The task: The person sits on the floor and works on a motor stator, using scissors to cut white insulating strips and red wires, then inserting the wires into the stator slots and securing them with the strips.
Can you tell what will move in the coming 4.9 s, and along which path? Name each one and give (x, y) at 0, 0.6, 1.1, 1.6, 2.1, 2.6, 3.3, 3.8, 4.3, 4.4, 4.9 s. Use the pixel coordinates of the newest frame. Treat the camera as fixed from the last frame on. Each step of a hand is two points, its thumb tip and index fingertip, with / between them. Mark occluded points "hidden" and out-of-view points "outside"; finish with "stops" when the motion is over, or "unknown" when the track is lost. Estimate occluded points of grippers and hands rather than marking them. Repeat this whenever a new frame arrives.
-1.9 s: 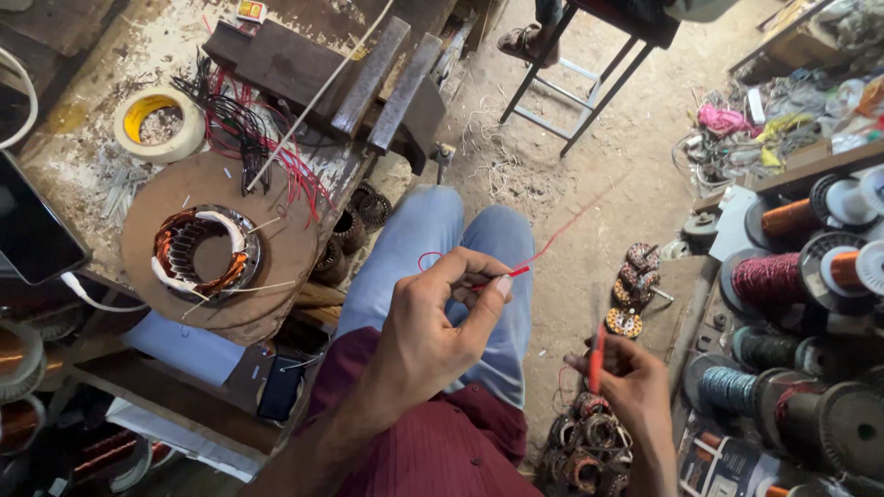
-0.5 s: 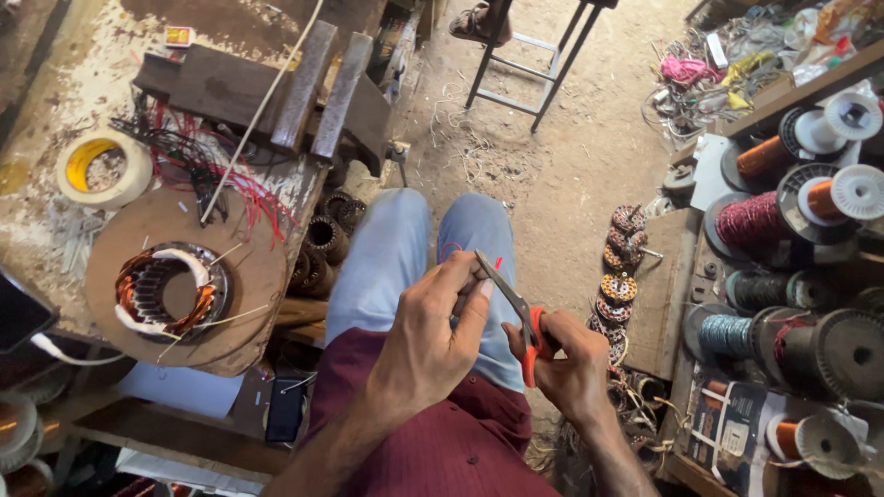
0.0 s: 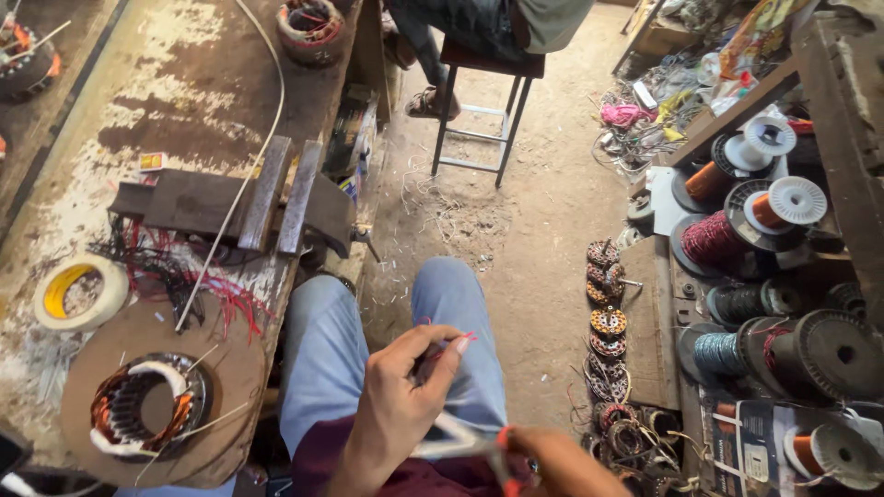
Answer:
red lead wire with sleeve: (439, 348) (464, 365) (438, 351) (390, 388) (308, 403) (291, 423) (256, 423) outside (9, 485) (0, 494) outside
red lead wire with sleeve: (459, 341) (479, 360) (453, 345) (411, 374) (295, 395) (252, 429) (322, 379) (207, 365) (73, 350) stops
left hand: (460, 345)/(457, 336) (484, 365)/(481, 353) (444, 362)/(442, 354) (398, 377)/(402, 373) (316, 400)/(317, 392) (281, 428)/(284, 417) (258, 415)/(255, 412) (50, 478)/(50, 476) (138, 386)/(143, 374) (161, 377)/(167, 366) (186, 466)/(179, 456)
right hand: (510, 473)/(493, 441) (499, 371)/(498, 353) (482, 345)/(478, 339) (458, 352)/(459, 363) (409, 359)/(402, 325) (316, 394)/(322, 401) (393, 321)/(395, 323) (318, 254)/(315, 239) (257, 395)/(232, 353) (254, 417)/(239, 378) (255, 425)/(254, 405)

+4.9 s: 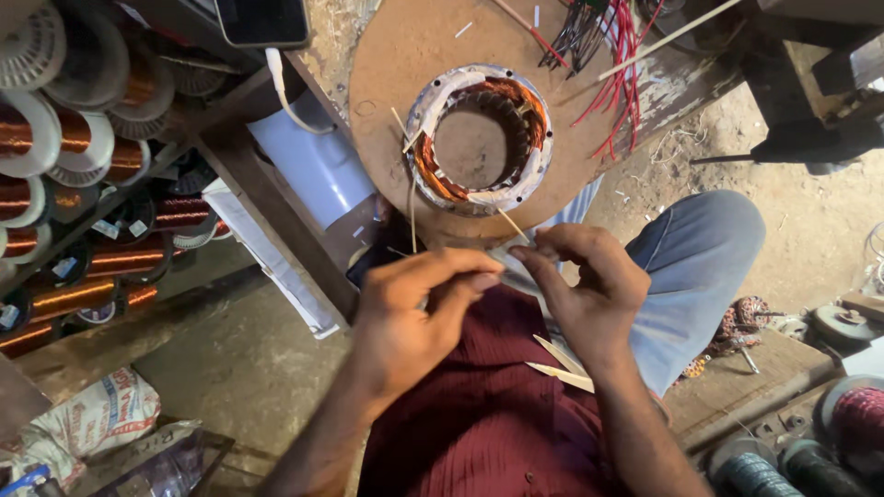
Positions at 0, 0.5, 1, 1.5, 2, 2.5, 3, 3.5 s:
red lead wire with sleeve: (414, 262) (384, 249) (380, 197) (379, 187) (385, 185) stops
left hand: (486, 265)/(490, 250) (504, 244)/(508, 222) (496, 268)/(526, 236) (503, 260)/(531, 230) (499, 260)/(529, 236) (510, 265)/(531, 244) (516, 265)/(535, 244) (519, 264)/(539, 244)
right hand: (525, 255)/(545, 239) (558, 283)/(562, 268) (589, 280)/(594, 267) (549, 262)/(555, 241) (547, 272)/(549, 249) (545, 275)/(548, 251) (548, 276)/(551, 254) (543, 272)/(545, 250)

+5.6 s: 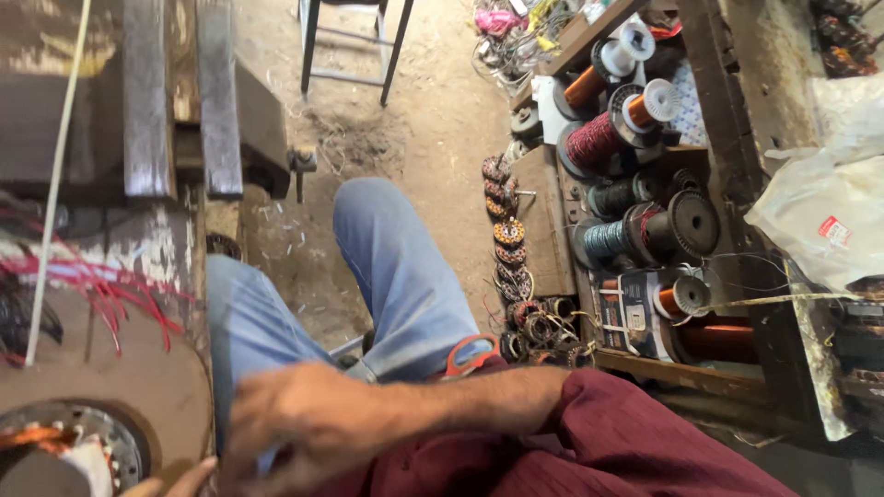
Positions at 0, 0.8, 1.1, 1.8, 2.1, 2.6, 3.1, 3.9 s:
right hand: (258, 479)/(254, 465) (267, 399)/(238, 393) (255, 427)/(236, 386) (221, 481)/(212, 450) (225, 477)/(211, 458) (179, 468)/outside (153, 494)/outside outside

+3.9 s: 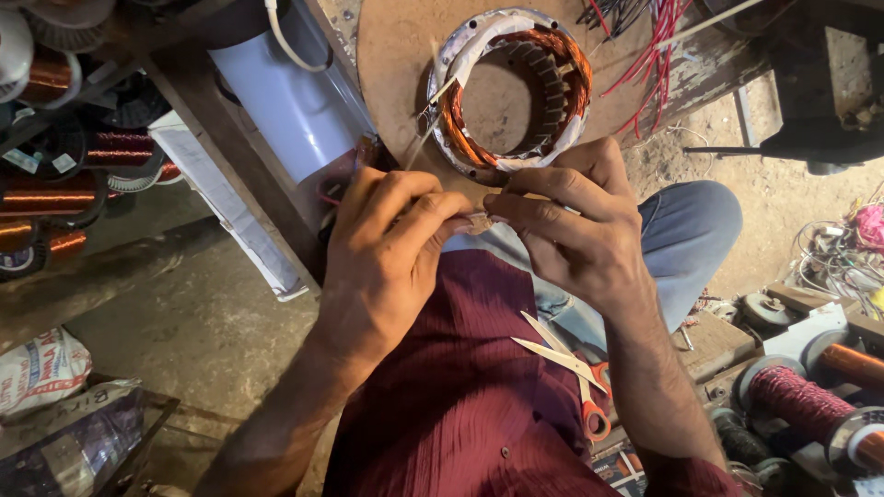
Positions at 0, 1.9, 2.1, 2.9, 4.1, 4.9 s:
copper-wound motor stator: (510, 94) (510, 94) (510, 94) (510, 94) (510, 94) (507, 118)
red lead wire with sleeve: (414, 214) (455, 219) (429, 227) (416, 230) (571, 298) (634, 208)
red lead wire with sleeve: (599, 17) (599, 17) (599, 17) (599, 17) (599, 17) outside
left hand: (461, 222)/(462, 199) (494, 175)/(488, 154) (398, 225)/(393, 208) (409, 243)/(403, 219) (537, 334)/(554, 304) (560, 202)/(557, 169)
right hand: (505, 216)/(493, 202) (493, 233)/(473, 210) (496, 214)/(476, 186) (495, 197)/(541, 196) (578, 270)/(602, 209) (593, 74)/(612, 26)

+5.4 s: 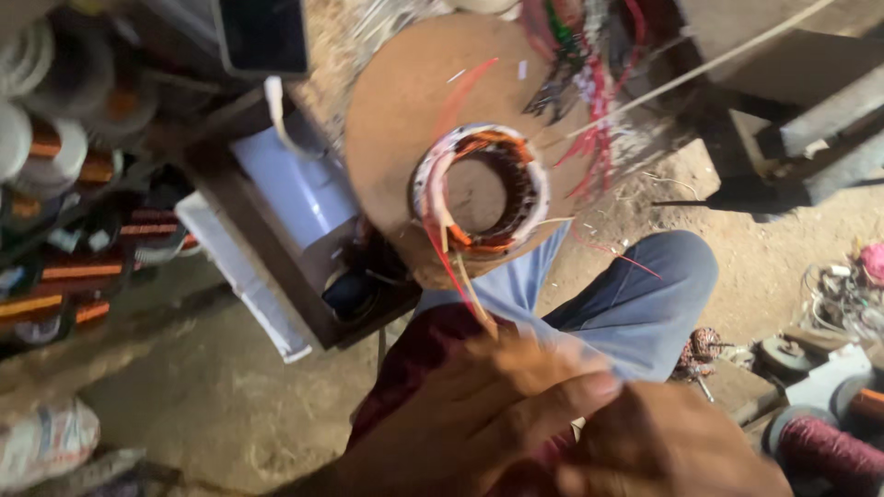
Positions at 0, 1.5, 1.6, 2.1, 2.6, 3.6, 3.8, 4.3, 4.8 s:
red lead wire with sleeve: (463, 283) (418, 287) (405, 295) (485, 322) (423, 290) (415, 272) (416, 281) (422, 277) (423, 272)
left hand: (525, 439)/(544, 393) (477, 306)/(483, 294) (478, 320)/(487, 307) (514, 335)/(533, 317) (514, 316)/(536, 296) (519, 319)/(542, 303) (518, 322)/(539, 302) (519, 327)/(541, 306) (520, 327)/(539, 310)
right hand: (578, 427)/(581, 412) (592, 360)/(604, 334) (532, 346)/(549, 305) (554, 340)/(557, 322) (583, 329)/(586, 311) (532, 331)/(542, 310) (540, 332)/(545, 312) (542, 337)/(547, 317) (544, 340)/(547, 317)

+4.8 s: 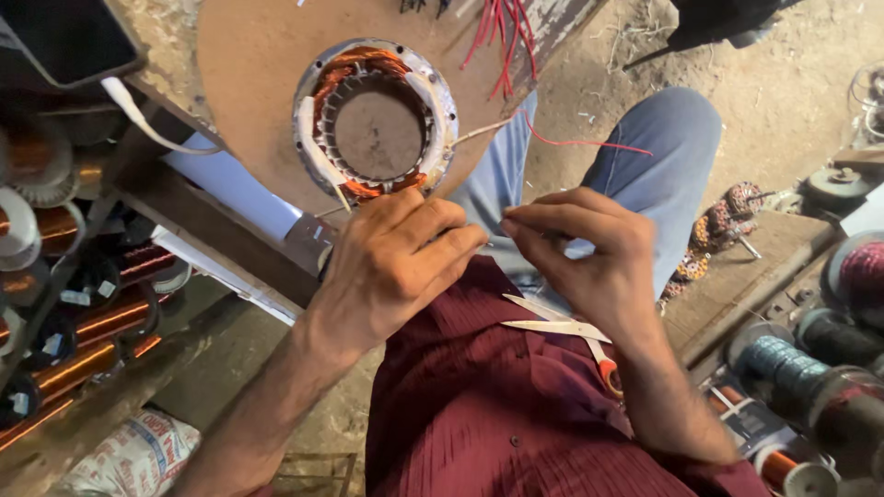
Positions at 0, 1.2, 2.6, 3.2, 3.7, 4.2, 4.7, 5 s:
red lead wire with sleeve: (320, 235) hidden hidden hidden (319, 325) (299, 332) (398, 314) (264, 381)
left hand: (466, 257)/(476, 233) (468, 266)/(481, 239) (415, 254)/(432, 246) (472, 270)/(482, 251) (424, 309)/(410, 275) (412, 324)/(394, 312) (398, 310)/(385, 312) (398, 315)/(387, 316)
right hand: (504, 260)/(498, 236) (508, 274)/(499, 252) (503, 295)/(501, 282) (519, 273)/(533, 260) (467, 288)/(480, 234) (441, 295)/(470, 263) (439, 293)/(494, 270) (432, 271)/(442, 253)

